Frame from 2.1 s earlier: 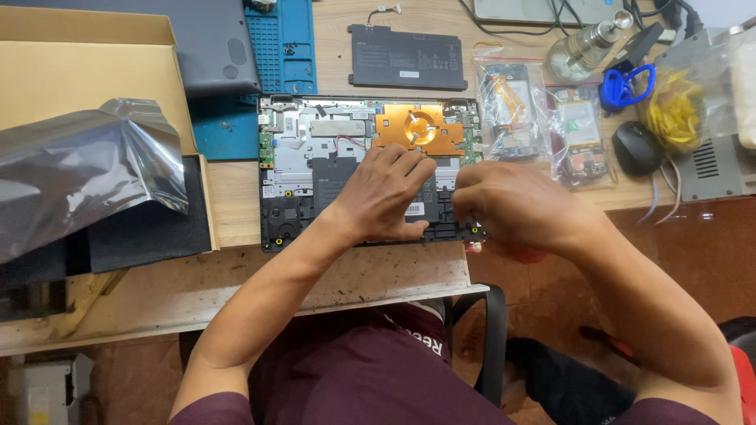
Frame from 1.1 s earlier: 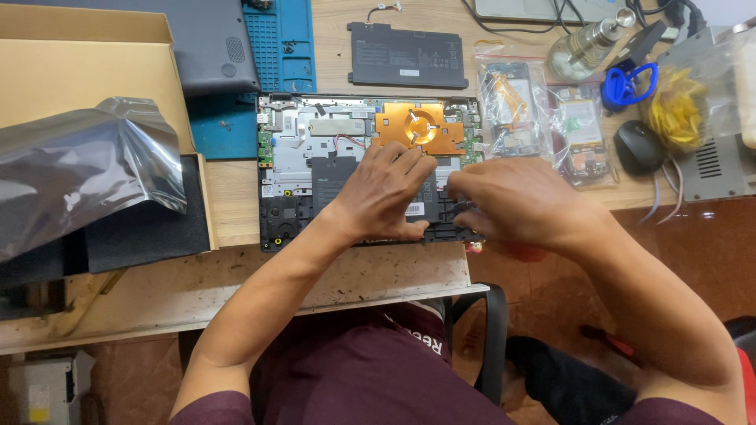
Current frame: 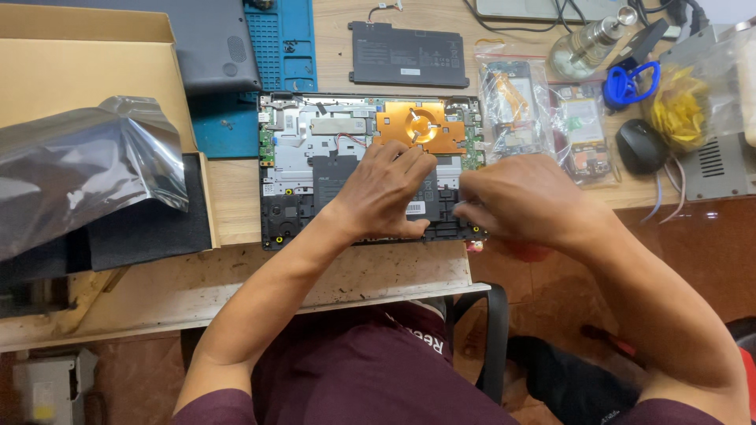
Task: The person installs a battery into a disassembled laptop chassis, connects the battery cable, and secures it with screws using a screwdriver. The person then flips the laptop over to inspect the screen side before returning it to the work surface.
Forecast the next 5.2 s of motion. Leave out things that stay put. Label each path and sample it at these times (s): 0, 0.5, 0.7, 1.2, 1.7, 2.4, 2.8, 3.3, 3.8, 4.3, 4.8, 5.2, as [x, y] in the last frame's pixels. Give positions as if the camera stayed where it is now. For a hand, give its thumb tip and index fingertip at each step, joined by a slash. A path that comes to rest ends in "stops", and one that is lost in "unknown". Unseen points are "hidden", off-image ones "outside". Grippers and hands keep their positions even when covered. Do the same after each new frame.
silver screwdriver with red cap: hidden hidden [465, 206] [473, 207] [534, 180] [376, 193] [363, 193] [349, 197] [334, 212] [330, 215] [322, 219] [303, 229]
tiny screw: hidden hidden hidden hidden hidden [308, 186] [295, 191] [277, 195] hidden hidden hidden hidden
left hand: [422, 222]/[432, 164] [426, 223]/[428, 167] [389, 155]/[382, 139] [329, 56]/[322, 58] [347, 29]/[343, 40] [302, 192]/[286, 136] [289, 198]/[277, 144] [270, 219]/[252, 154] [297, 232]/[294, 218] [299, 235]/[300, 221] stops
right hand: [466, 201]/[476, 204] [468, 203]/[491, 199] [472, 216]/[486, 204] [471, 221]/[465, 193] [518, 175]/[532, 177] [379, 198]/[379, 182] [360, 202]/[362, 190] [352, 202]/[349, 186] [333, 218]/[326, 215] [333, 219]/[323, 218] [323, 225]/[316, 222] [307, 226]/[307, 225]

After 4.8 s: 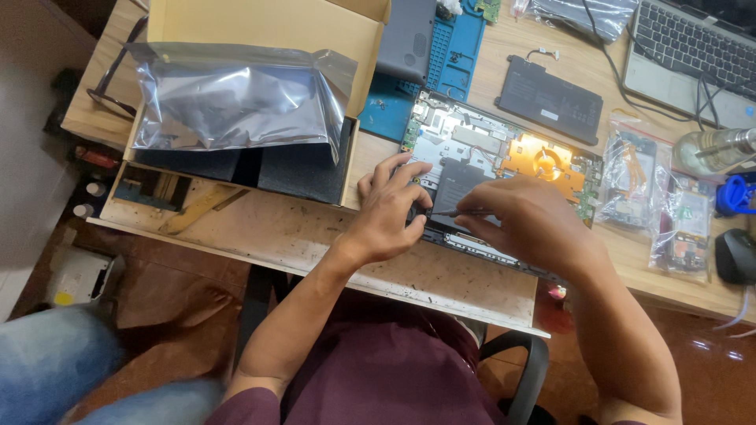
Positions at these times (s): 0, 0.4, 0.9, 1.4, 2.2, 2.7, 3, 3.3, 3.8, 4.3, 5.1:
silver screwdriver with red cap: [470, 214] [450, 216] [443, 210] [445, 212] [445, 211] [441, 212] [441, 211] [627, 156] [629, 222] [620, 213] [585, 195]
left hand: [421, 220]/[425, 211] [421, 220]/[427, 213] [421, 220]/[425, 211] [421, 220]/[426, 211] [421, 219]/[426, 212] [421, 218]/[425, 211] [421, 220]/[424, 211] [431, 216]/[432, 196] [533, 262]/[541, 205] [537, 260]/[540, 204] [501, 275]/[538, 211]
right hand: [469, 219]/[462, 214] [456, 215]/[454, 214] [454, 212]/[460, 205] [453, 217]/[459, 212] [454, 213]/[461, 206] [451, 210]/[455, 208] [451, 210]/[451, 211] [597, 160]/[612, 147] [614, 223]/[614, 213] [603, 210]/[600, 203] [591, 181]/[618, 203]

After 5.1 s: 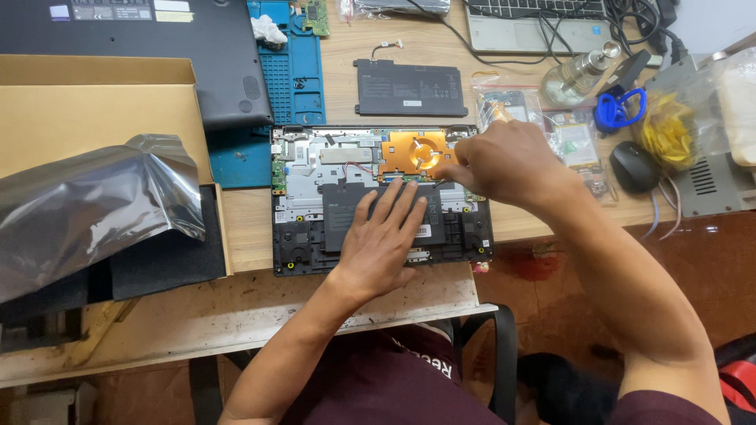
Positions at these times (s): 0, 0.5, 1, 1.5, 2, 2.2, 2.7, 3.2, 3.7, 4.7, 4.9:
silver screwdriver with red cap: [446, 178] [448, 178] [496, 217] [491, 238] [479, 235] [473, 219] [480, 229] [468, 219] [348, 184] [310, 181] [339, 138]
left hand: [415, 275]/[421, 204] [409, 271]/[422, 202] [408, 243]/[434, 229] [411, 255]/[437, 237] [409, 254]/[436, 236] [411, 255]/[435, 238] [410, 254]/[436, 237] [407, 251]/[420, 233] [351, 260]/[348, 218] [355, 264]/[351, 217] [357, 265]/[353, 216]
right hand: [445, 164]/[477, 175] [449, 172]/[463, 173] [493, 217]/[495, 216] [481, 243]/[480, 234] [471, 241]/[470, 218] [470, 226]/[494, 226] [475, 235]/[479, 222] [455, 225]/[462, 217] [339, 186]/[332, 179] [312, 187]/[310, 170] [308, 184]/[315, 169]

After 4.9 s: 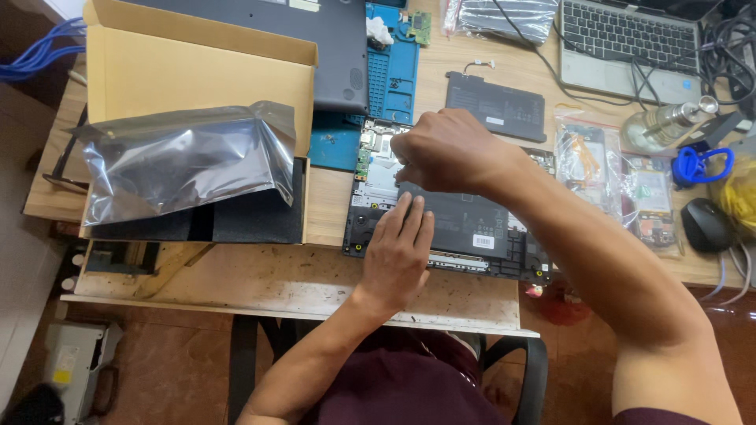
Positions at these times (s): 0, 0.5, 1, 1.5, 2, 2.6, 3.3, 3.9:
purple laptop with open underside: [451, 198] [451, 198] [451, 198] [451, 198] [451, 198] [451, 198] [459, 205] [475, 225]
silver screwdriver with red cap: [443, 138] [541, 48] [497, 67] [512, 77] stops
small black laptop speaker: [364, 228] [364, 228] [364, 228] [364, 228] [364, 228] [364, 228] [364, 228] [405, 278]
left hand: [419, 262]/[430, 214] [422, 260]/[435, 211] [429, 270]/[432, 221] [428, 259]/[398, 203] [383, 238]/[359, 192] [350, 204]/[353, 177] [324, 203]/[333, 186] [342, 245]/[356, 215]
right hand: [405, 174]/[413, 162] [541, 57]/[551, 49] [515, 72]/[506, 67] [571, 158]/[572, 138] [565, 279]/[563, 268] [594, 311]/[569, 302] [502, 267]/[487, 276] [528, 253]/[522, 239]

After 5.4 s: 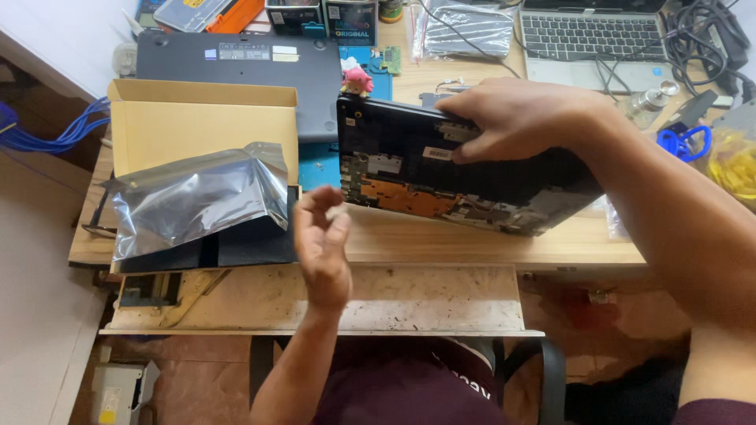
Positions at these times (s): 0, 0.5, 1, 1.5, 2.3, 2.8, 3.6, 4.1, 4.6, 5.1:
purple laptop with open underside: [467, 168] [473, 158] [478, 163] [455, 223] [453, 232] [471, 196] [473, 195] [478, 153] [454, 136] [451, 132]
small black laptop speaker: hidden hidden hidden hidden hidden hidden hidden [532, 184] [529, 170] [527, 165]
left hand: [344, 219]/[329, 189] [330, 176]/[329, 132] [332, 191]/[323, 147] [394, 295]/[324, 242] [380, 297]/[368, 297] [373, 261]/[371, 223] [405, 223]/[354, 181] [402, 156]/[367, 142] [374, 122]/[334, 87] [352, 118]/[326, 94]
right hand: [459, 158]/[457, 133] [461, 154]/[460, 135] [468, 169]/[457, 158] [442, 252]/[424, 241] [443, 262]/[431, 257] [486, 206]/[456, 204] [485, 207]/[458, 203] [563, 210]/[576, 196] [518, 197]/[539, 172] [514, 186]/[538, 172]

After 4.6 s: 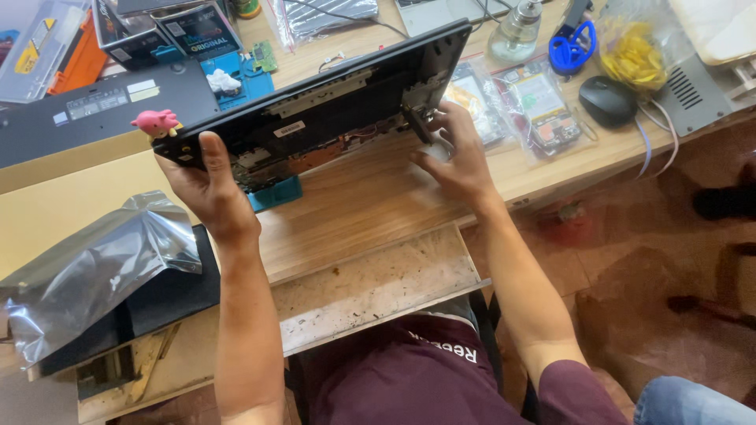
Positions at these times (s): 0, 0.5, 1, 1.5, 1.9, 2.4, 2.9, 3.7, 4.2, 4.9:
purple laptop with open underside: [325, 118] [319, 116] [328, 176] [348, 219] [345, 223] [341, 218] stops
small black laptop speaker: [418, 125] [413, 122] [442, 172] [444, 196] [441, 194] [438, 189] [436, 184] [426, 152] [416, 146] [407, 144]
left hand: [205, 139]/[151, 116] [185, 142]/[162, 123] [187, 233]/[194, 215] [238, 258]/[233, 237] [237, 257]/[237, 239] [232, 235]/[234, 229] [217, 228]/[227, 212] stops
right hand: [415, 157]/[425, 125] [405, 148]/[423, 126] [432, 207]/[452, 165] [442, 215]/[456, 190] [448, 210]/[458, 191] [448, 202]/[455, 187] [449, 198]/[455, 183] [437, 136]/[431, 121] [417, 134]/[418, 114] [413, 160]/[407, 149]

